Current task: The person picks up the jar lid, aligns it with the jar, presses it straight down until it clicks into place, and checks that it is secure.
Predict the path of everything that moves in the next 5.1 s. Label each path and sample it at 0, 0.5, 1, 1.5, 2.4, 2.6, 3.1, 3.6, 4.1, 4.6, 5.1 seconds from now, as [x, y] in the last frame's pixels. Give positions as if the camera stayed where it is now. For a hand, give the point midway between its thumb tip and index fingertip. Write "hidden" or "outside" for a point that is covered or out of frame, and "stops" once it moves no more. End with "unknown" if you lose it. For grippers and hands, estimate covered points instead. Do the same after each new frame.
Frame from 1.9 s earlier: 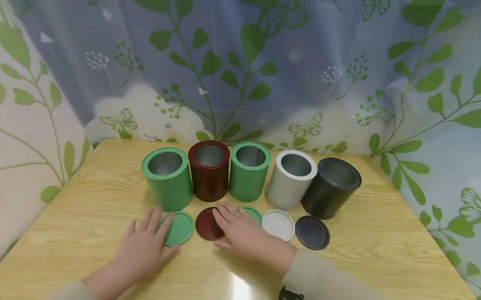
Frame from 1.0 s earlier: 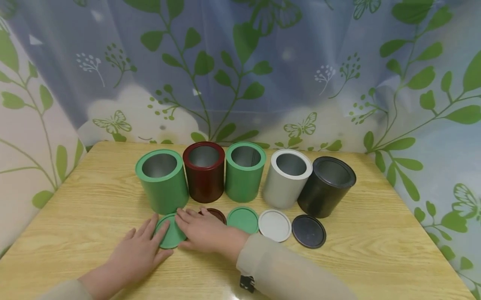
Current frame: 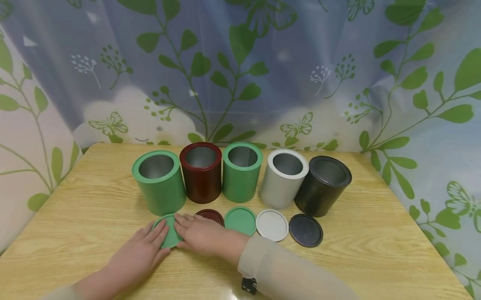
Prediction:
green round lid: [168, 231] [171, 226] [171, 219] [170, 212] [170, 198] [169, 194] [166, 187] [162, 179] [160, 170] [159, 166] [159, 166]
left hand: [174, 234] [176, 229] [176, 221] [173, 216] [173, 203] [174, 200] [172, 193] [168, 185] [164, 178] [162, 172] [160, 171]
right hand: [179, 230] [181, 226] [183, 219] [183, 213] [183, 201] [183, 197] [178, 190] [174, 183] [171, 175] unknown

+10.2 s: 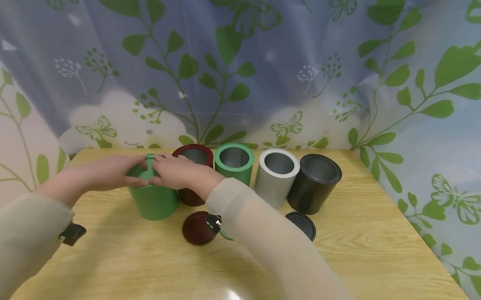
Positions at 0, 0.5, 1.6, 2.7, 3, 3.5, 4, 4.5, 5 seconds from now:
left hand: [156, 174] [155, 180] [148, 183] [146, 186] [146, 184] [148, 183] [154, 178] [161, 178] [162, 179]

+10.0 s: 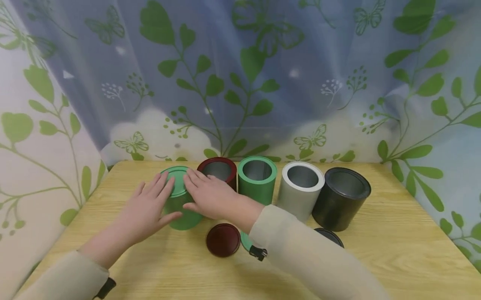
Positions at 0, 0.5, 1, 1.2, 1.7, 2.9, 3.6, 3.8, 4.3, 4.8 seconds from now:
left hand: [182, 195] [192, 214] [211, 236] [214, 239] [222, 241] [225, 240] [225, 241] [227, 241] [228, 238] [227, 233]
right hand: [188, 190] [209, 205] [226, 225] [227, 231] [228, 237] [228, 240] [229, 240] [229, 239] [229, 235] [228, 230]

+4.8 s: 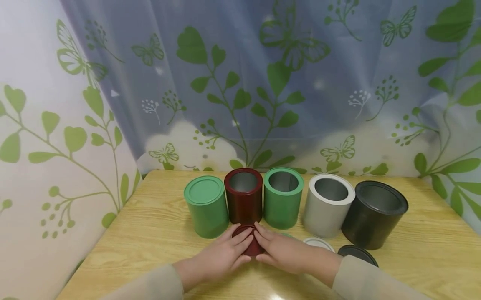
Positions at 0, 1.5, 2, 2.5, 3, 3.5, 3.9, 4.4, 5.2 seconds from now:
dark red round lid: [249, 241] [248, 212] [246, 202] [246, 196] [246, 192] [246, 187] [245, 182] stops
left hand: [252, 242] [252, 217] [250, 207] [249, 200] [248, 197] [248, 196] [248, 192] stops
right hand: [254, 239] [256, 214] [255, 204] [253, 197] [251, 194] [250, 190] [250, 184] unknown

